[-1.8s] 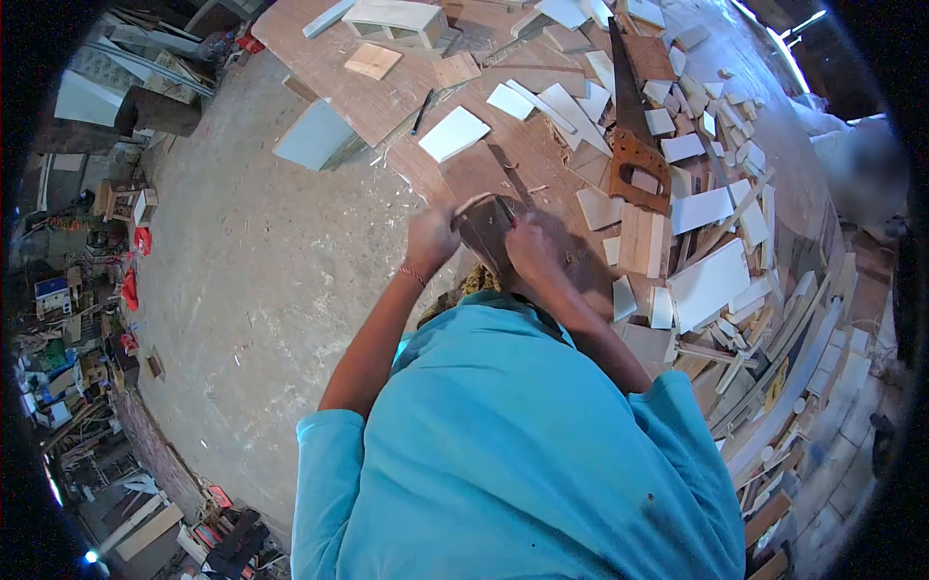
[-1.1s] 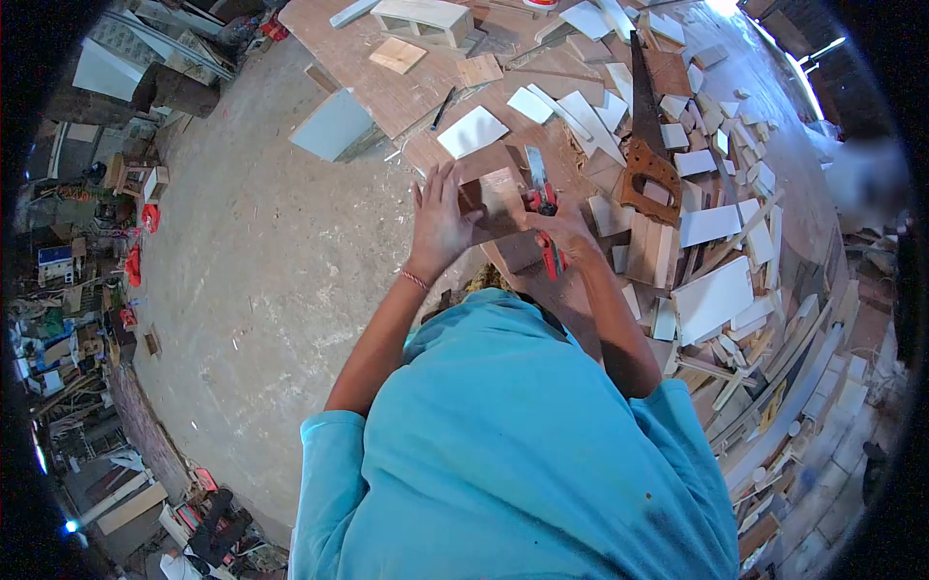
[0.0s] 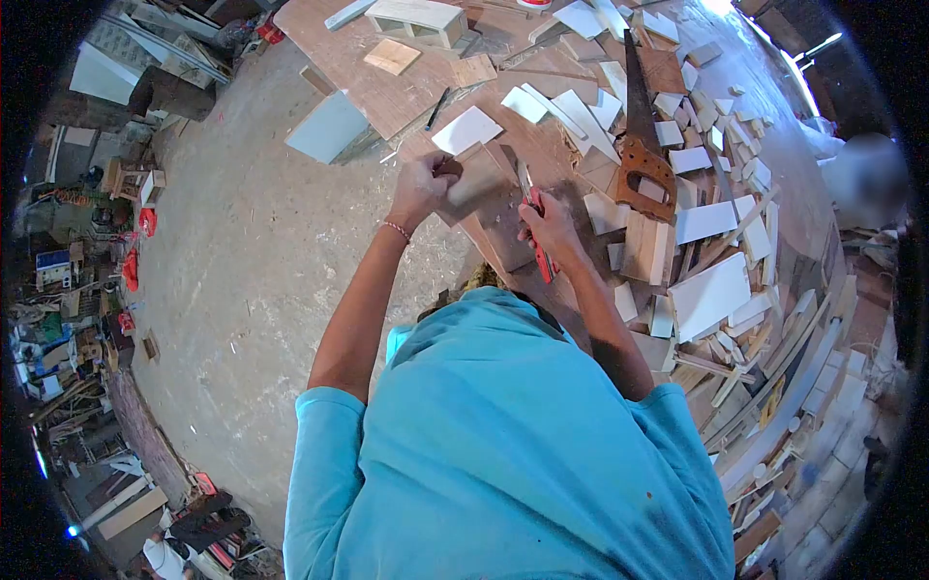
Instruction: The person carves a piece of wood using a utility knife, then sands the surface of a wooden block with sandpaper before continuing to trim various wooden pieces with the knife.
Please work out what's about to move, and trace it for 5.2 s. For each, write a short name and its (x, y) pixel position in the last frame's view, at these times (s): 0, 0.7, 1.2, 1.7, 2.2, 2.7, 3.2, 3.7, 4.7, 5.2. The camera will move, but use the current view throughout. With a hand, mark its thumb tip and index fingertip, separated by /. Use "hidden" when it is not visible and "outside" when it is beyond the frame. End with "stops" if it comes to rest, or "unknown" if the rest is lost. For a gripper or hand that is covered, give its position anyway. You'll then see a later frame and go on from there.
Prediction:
small plywood panel: (473, 187) (498, 182) stops
red utility knife: (537, 220) (528, 207) (526, 207) (523, 204) stops
left hand: (454, 177)/(455, 163) (485, 182)/(486, 174) (489, 190)/(488, 180) (491, 191)/(491, 180) (491, 194)/(490, 176) (494, 193)/(492, 184) stops

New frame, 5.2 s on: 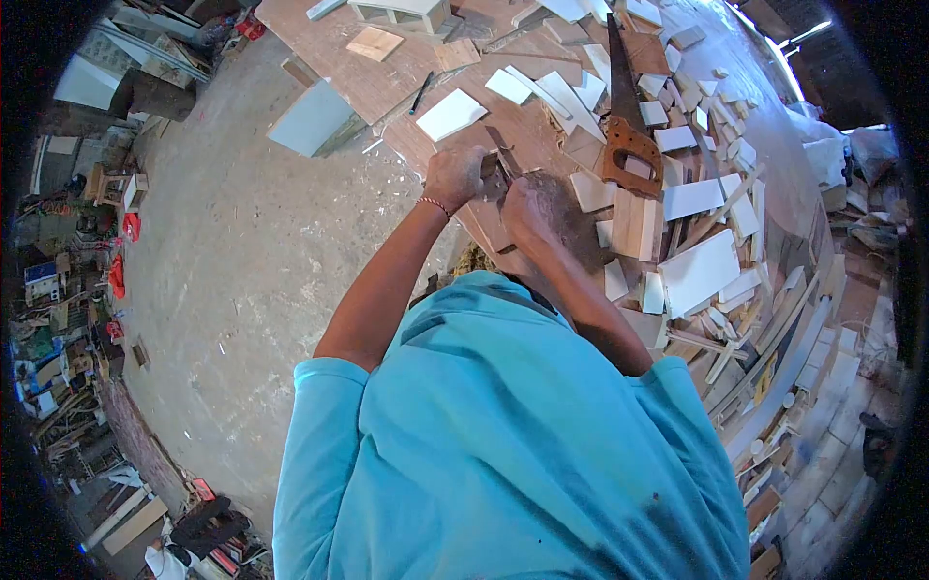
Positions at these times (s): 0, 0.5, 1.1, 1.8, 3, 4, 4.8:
small plywood panel: (488, 167) (484, 159) (487, 162) (474, 179) (474, 157) (462, 160) (468, 142)
red utility knife: (509, 178) (514, 184) (511, 183) (545, 203) (546, 179) (538, 187) (540, 184)
left hand: (482, 171)/(479, 163) (476, 166)/(475, 156) (474, 167)/(477, 157) (476, 172)/(466, 166) (447, 184)/(447, 164) (420, 156)/(419, 152) (451, 182)/(444, 164)
right hand: (511, 184)/(519, 194) (517, 193)/(522, 198) (518, 181)/(515, 194) (528, 178)/(529, 189) (530, 160)/(533, 159) (518, 173)/(521, 168) (519, 167)/(522, 163)

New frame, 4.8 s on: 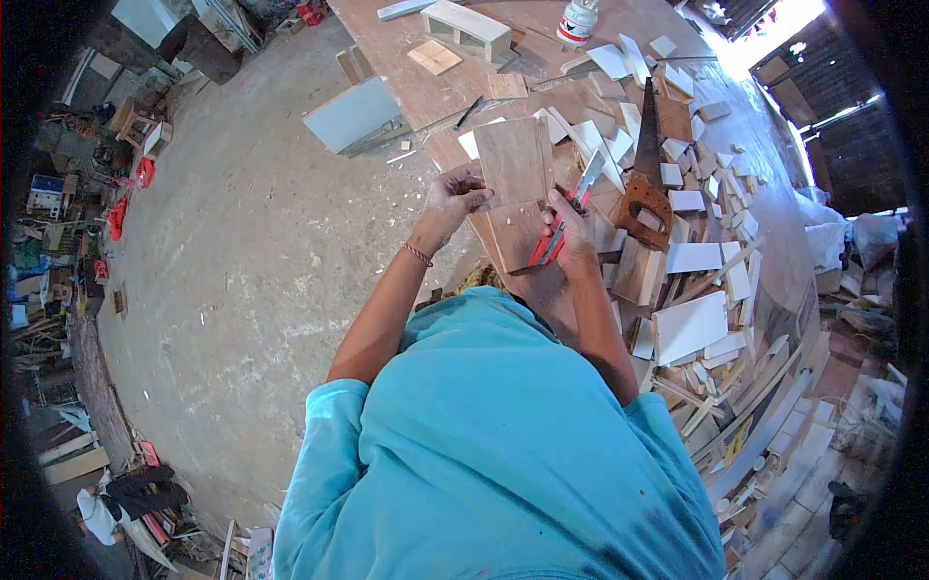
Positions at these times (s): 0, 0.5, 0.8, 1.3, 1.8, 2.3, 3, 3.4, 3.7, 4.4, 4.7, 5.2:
small plywood panel: (514, 161) (512, 172) (503, 175) (500, 181) (510, 182) (512, 182) (518, 181) (515, 187) (519, 186) (523, 192) (514, 188) (498, 189)
red utility knife: (568, 212) (561, 221) (561, 222) (554, 218) (546, 228) (536, 223) (539, 222) (531, 230) (544, 227) (535, 207) (533, 224) (555, 215)
left hand: (492, 191)/(489, 175) (487, 196)/(484, 175) (486, 196)/(478, 181) (488, 163)/(475, 135) (499, 172)/(491, 167) (510, 174)/(515, 165) (531, 178)/(526, 175) (520, 187)/(521, 177) (520, 186)/(516, 180) (532, 193)/(529, 188) (512, 183)/(512, 179) (488, 192)/(491, 186)
right hand: (552, 193)/(555, 191) (545, 205)/(546, 202) (552, 202)/(549, 201) (536, 209)/(540, 202) (540, 215)/(547, 215) (534, 221)/(544, 220) (543, 219)/(550, 219) (535, 219)/(536, 232) (543, 215)/(544, 221) (559, 219)/(560, 216) (529, 226)/(535, 226) (554, 222)/(566, 215)

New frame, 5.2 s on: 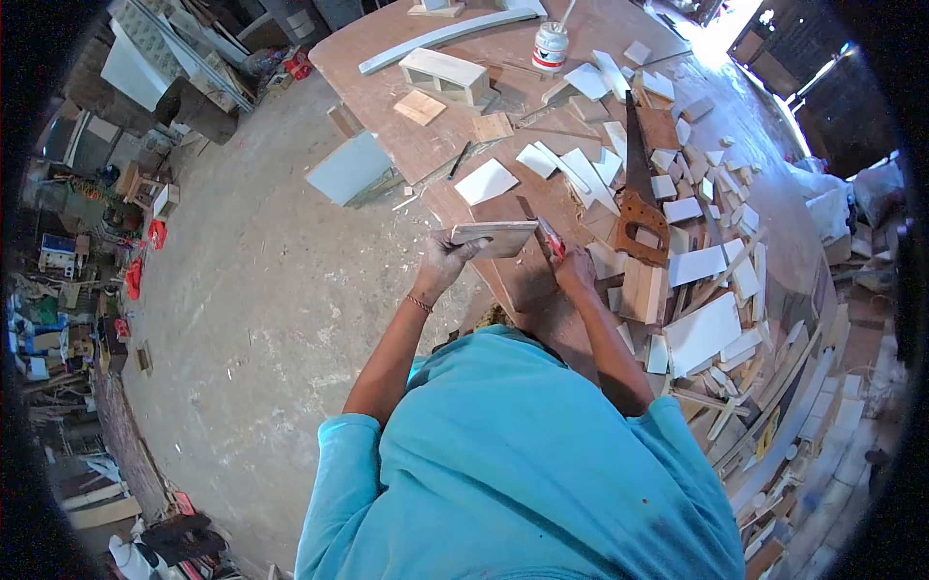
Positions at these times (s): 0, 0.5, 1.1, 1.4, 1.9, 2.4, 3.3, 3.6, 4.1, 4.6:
small plywood panel: (492, 239) (480, 259) (471, 289) (452, 283) (456, 280) (445, 297) (452, 305) hidden hidden hidden
flat brown sanding block: (527, 281) (527, 281) (527, 281) (527, 281) (507, 236) (445, 224) (439, 230) (416, 308) (402, 310) (423, 286)
left hand: (483, 244)/(485, 237) (478, 258)/(479, 255) (428, 257)/(475, 275) (452, 267)/(471, 275) (430, 261)/(451, 262) (437, 268)/(447, 285) (437, 264)/(450, 279) (436, 262)/(446, 278) (450, 293)/(449, 302) (436, 269)/(448, 274)
right hand: (553, 257)/(564, 248) (516, 241)/(508, 225) (500, 259)/(495, 255) (469, 238)/(468, 216) (512, 255)/(521, 241) (448, 265)/(449, 216) (443, 285)/(433, 233) (440, 341)/(409, 302) (420, 341)/(401, 292) (441, 324)/(424, 271)

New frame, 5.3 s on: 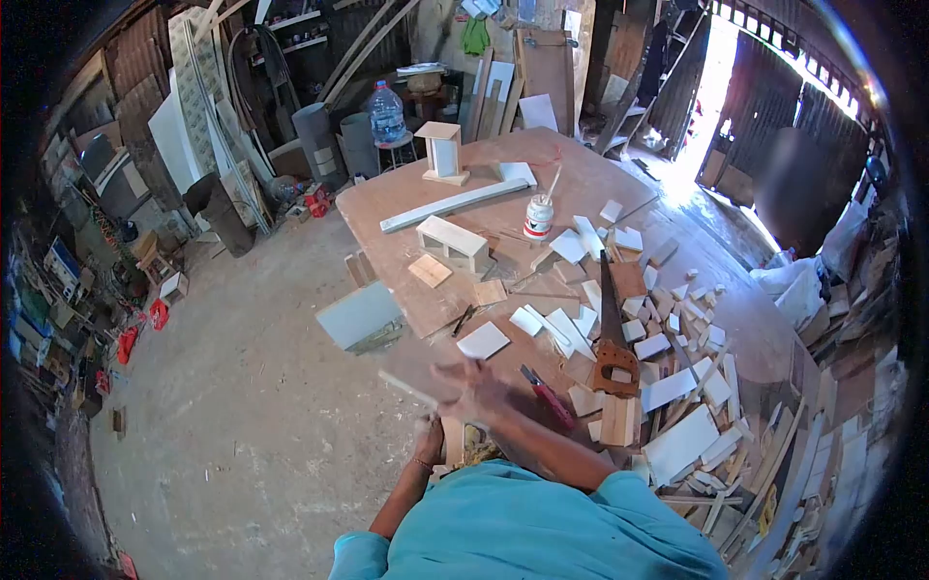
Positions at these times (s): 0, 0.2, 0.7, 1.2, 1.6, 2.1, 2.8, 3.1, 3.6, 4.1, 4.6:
small plywood panel: (453, 439) hidden hidden hidden hidden (413, 472) (434, 512) (443, 527) (460, 528) hidden hidden
flat brown sanding block: (431, 380) (411, 429) (403, 432) (384, 433) (382, 430) (362, 455) (391, 537) (394, 514) (409, 478) (410, 538) (412, 541)
left hand: (440, 417)/(439, 413) (420, 416)/(437, 414) (429, 419)/(438, 416) (417, 412)/(435, 414) (392, 426)/(413, 418) (385, 457)/(391, 455) (408, 512)/(417, 499) (423, 512)/(429, 504) (436, 504)/(448, 510) (425, 511)/(443, 495) (410, 506)/(424, 493)
right hand: (440, 408)/(434, 369) (436, 459)/(418, 423) (428, 454)/(408, 417) (414, 460)/(389, 429) (407, 451)/(387, 419) (382, 471)/(356, 440) (422, 552)/(392, 529) (417, 532)/(396, 502) (427, 494)/(415, 461) (444, 547)/(420, 522) (451, 558)/(422, 535)

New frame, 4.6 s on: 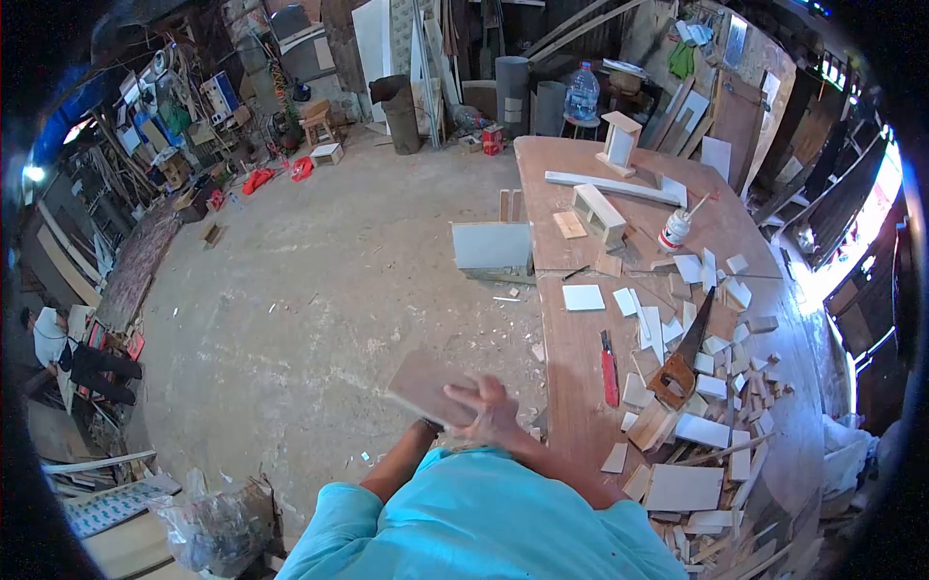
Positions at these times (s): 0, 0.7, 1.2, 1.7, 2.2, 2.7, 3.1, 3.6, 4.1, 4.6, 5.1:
flat brown sanding block: (438, 391) (484, 348) (478, 344) (476, 351) (473, 333) (472, 343) (480, 342) (477, 348) (487, 331) (485, 335) (493, 329)
left hand: (449, 382)/(467, 380) (469, 379)/(472, 390) (465, 378)/(473, 385) (463, 376)/(467, 390) (475, 367)/(487, 374) (476, 370)/(489, 377) (484, 386)/(488, 381) (480, 389)/(490, 385) (496, 383)/(497, 379) (487, 376)/(495, 373) (489, 375)/(499, 374)
right hand: (457, 426)/(452, 387) (478, 381)/(490, 347) (479, 379)/(484, 343) (477, 379)/(485, 342) (476, 371)/(485, 331) (476, 372)/(486, 336) (477, 376)/(484, 337) (476, 384)/(483, 346) (484, 369)/(492, 332) (481, 372)/(490, 335) (486, 366)/(500, 329)

